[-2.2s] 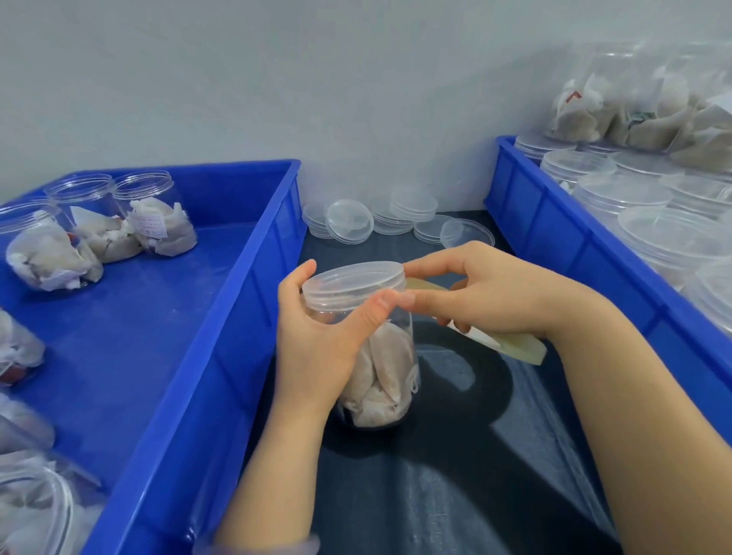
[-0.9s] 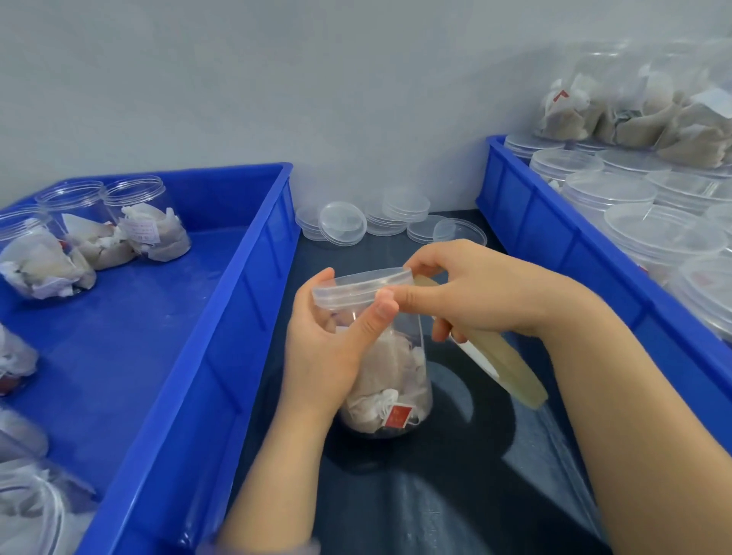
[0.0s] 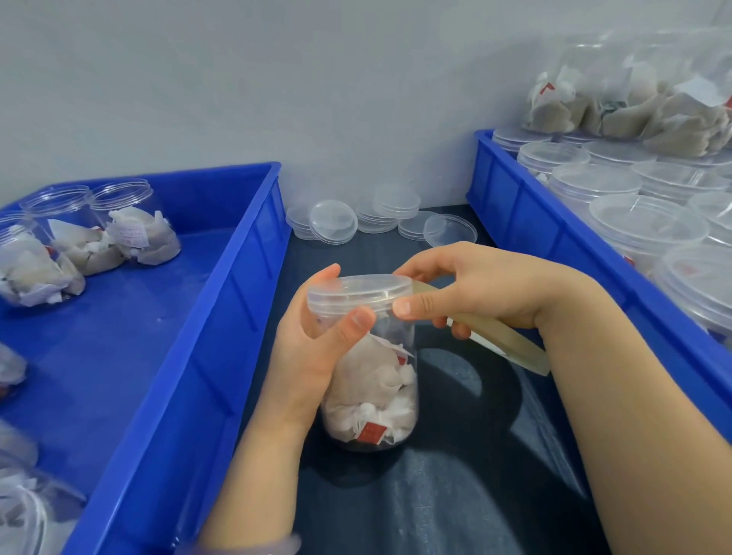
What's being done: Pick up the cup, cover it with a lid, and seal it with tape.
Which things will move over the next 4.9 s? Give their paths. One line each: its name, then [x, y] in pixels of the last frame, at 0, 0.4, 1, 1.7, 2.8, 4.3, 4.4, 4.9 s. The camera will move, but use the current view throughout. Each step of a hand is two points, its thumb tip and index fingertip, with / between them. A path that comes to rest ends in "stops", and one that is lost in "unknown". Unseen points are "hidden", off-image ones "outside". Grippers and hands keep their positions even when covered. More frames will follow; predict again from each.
lidded clear cup of tea bags: [366, 362] [358, 363] [375, 377] [378, 389] [355, 356] [357, 361] [359, 358] [351, 372]
roll of clear tape: [486, 332] [488, 337] [499, 336] [510, 325] [454, 332] [461, 335] [463, 332] [452, 342]
left hand: [385, 321]/[347, 263] [366, 308]/[329, 265] [384, 303]/[361, 284] [397, 331]/[354, 262] [363, 304]/[327, 262] [377, 329]/[336, 268] [400, 338]/[341, 273] [418, 360]/[374, 259]
right hand: [389, 316]/[377, 293] [396, 320]/[379, 290] [390, 302]/[382, 303] [425, 333]/[391, 282] [388, 339]/[366, 277] [385, 334]/[366, 288] [389, 337]/[369, 285] [389, 356]/[355, 284]

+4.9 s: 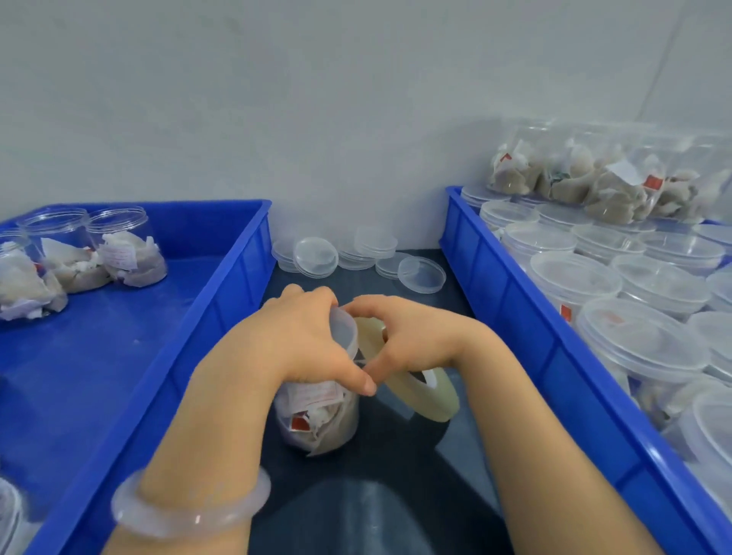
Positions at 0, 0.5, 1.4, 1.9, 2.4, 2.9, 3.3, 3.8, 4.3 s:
lidded clear cup of tea bags: [317, 395] [325, 361] hidden hidden [311, 323] [313, 319] [314, 320] [322, 323] [329, 336]
roll of clear tape: [409, 372] [414, 350] [462, 326] [429, 340] [436, 356] stops
left hand: [376, 385]/[346, 294] [346, 336]/[357, 292] [353, 315]/[358, 287] [355, 319]/[342, 282] [263, 240]/[282, 245] [272, 273]/[277, 257] [268, 281]/[280, 259] [271, 285]/[289, 263] [305, 245]/[338, 267]
right hand: [353, 382]/[328, 315] [342, 343]/[392, 280] [382, 335]/[403, 295] [372, 364]/[396, 339] [332, 320]/[328, 274] [343, 308]/[338, 306] [357, 303]/[354, 308] [370, 273]/[358, 273] [351, 257]/[346, 278]

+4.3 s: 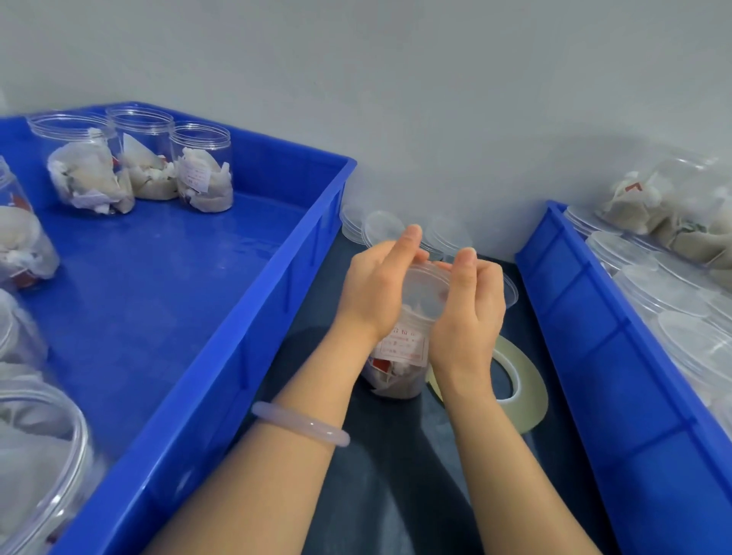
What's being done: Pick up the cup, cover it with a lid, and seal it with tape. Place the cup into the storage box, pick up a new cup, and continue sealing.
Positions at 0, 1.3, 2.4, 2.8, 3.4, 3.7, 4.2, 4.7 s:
lidded clear cup of tea bags: [409, 332] [429, 323] [446, 327] [414, 325] outside [713, 233] [718, 224] [718, 224]
left hand: [418, 225]/[436, 258] [415, 212]/[437, 255] [450, 255]/[446, 249] [401, 254]/[420, 233] outside outside [647, 259]/[667, 214] [455, 208]/[459, 171]
right hand: [466, 254]/[446, 274] [491, 261]/[454, 259] [476, 288]/[454, 269] [465, 275]/[448, 255] outside outside [669, 260]/[679, 249] [516, 198]/[531, 183]

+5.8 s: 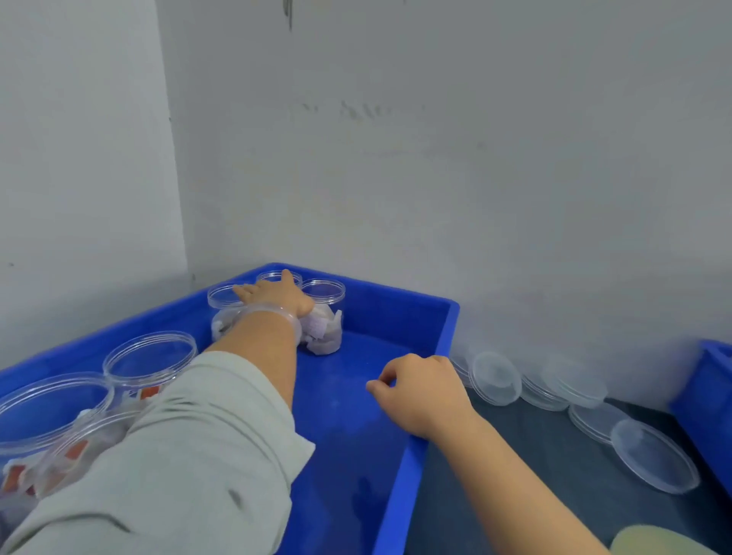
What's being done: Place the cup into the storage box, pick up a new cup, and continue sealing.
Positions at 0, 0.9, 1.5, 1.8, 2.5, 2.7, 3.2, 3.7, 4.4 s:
clear plastic lid: [654, 455] [654, 455] [654, 455] [654, 455] [654, 455] [654, 455] [654, 455] [654, 455] [616, 436]
clear cup of tea bags with red tag: [152, 366] [152, 366] [152, 366] [152, 366] [271, 351] [353, 363] [534, 309] [569, 496] [576, 513]
open clear cup of tea bags: [228, 311] [357, 370] [309, 548] stops
open clear cup of tea bags: [279, 286] [290, 354] [303, 432] [274, 440] [267, 422] stops
open clear cup of tea bags with white label: [323, 317] [372, 314] [382, 386] [356, 399] [343, 406] [360, 428] stops
left hand: [305, 299]/[279, 269] [368, 328]/[358, 331] [370, 392]/[370, 402] [327, 357]/[326, 373] [278, 339]/[286, 325] [348, 366]/[364, 355] [527, 241]/[554, 245] [531, 423]/[533, 434] [519, 451]/[544, 434]
right hand: [372, 370]/[383, 382] [379, 354]/[392, 326] [353, 386]/[385, 404] [295, 422]/[344, 377] [301, 421]/[331, 439] [324, 399]/[347, 442] [478, 329]/[545, 279] [589, 553]/[571, 474] [640, 410]/[629, 419]

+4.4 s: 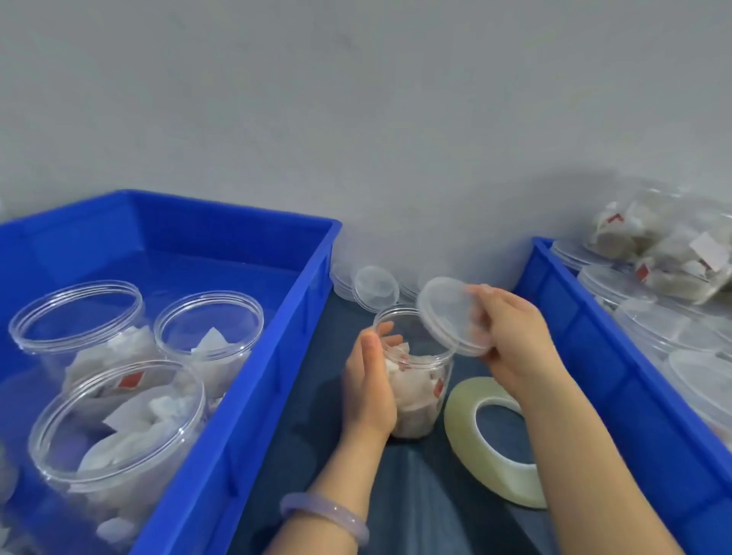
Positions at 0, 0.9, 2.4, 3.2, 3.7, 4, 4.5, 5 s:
clear plastic lid: [455, 316] [408, 325] [403, 336] [407, 340] [403, 338] [402, 339] [406, 343] [412, 330]
clear cup of tea bags with red tag: [414, 378] [409, 387] [405, 399] [409, 398] [406, 402] [404, 400] [406, 403] [404, 385]
left hand: [366, 336]/[398, 323] [356, 326]/[409, 334] [363, 325]/[412, 332] [358, 325]/[407, 337] [374, 338]/[413, 330] [381, 347]/[369, 318] [362, 325]/[420, 343] [354, 322]/[401, 333]
right hand: [472, 291]/[462, 299] [369, 349]/[371, 298] [364, 366]/[366, 308] [374, 374]/[358, 312] [356, 349]/[359, 300] [355, 359]/[373, 295] [372, 369]/[361, 312] [374, 351]/[374, 285]

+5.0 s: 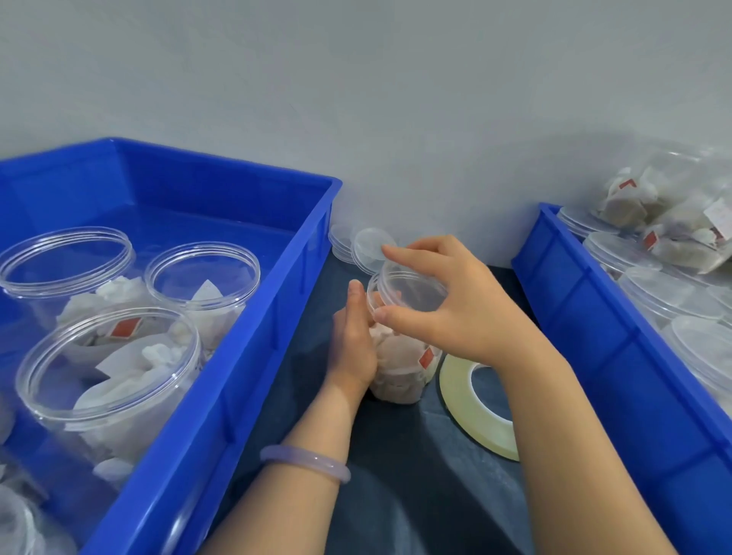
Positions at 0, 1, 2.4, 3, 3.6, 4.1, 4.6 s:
roll of clear tape: [492, 400] [492, 400] [492, 400] [492, 400] [492, 400] [525, 393] [517, 394]
clear plastic lid: [413, 288] [406, 295] [401, 302] [415, 295] [404, 285] stops
clear cup of tea bags with red tag: [403, 343] [408, 354] [404, 361] [411, 353] [404, 330] stops
left hand: [354, 278]/[402, 292] [353, 283]/[411, 301] [374, 292]/[396, 284] [369, 273]/[410, 295] [328, 290]/[339, 309] [465, 417]/[464, 361] [459, 405]/[462, 379]
right hand: [374, 306]/[376, 240] [377, 320]/[388, 268] [350, 318]/[362, 262] [376, 310]/[380, 263] [449, 354]/[505, 343] [495, 399]/[487, 402] [493, 412]/[468, 375]

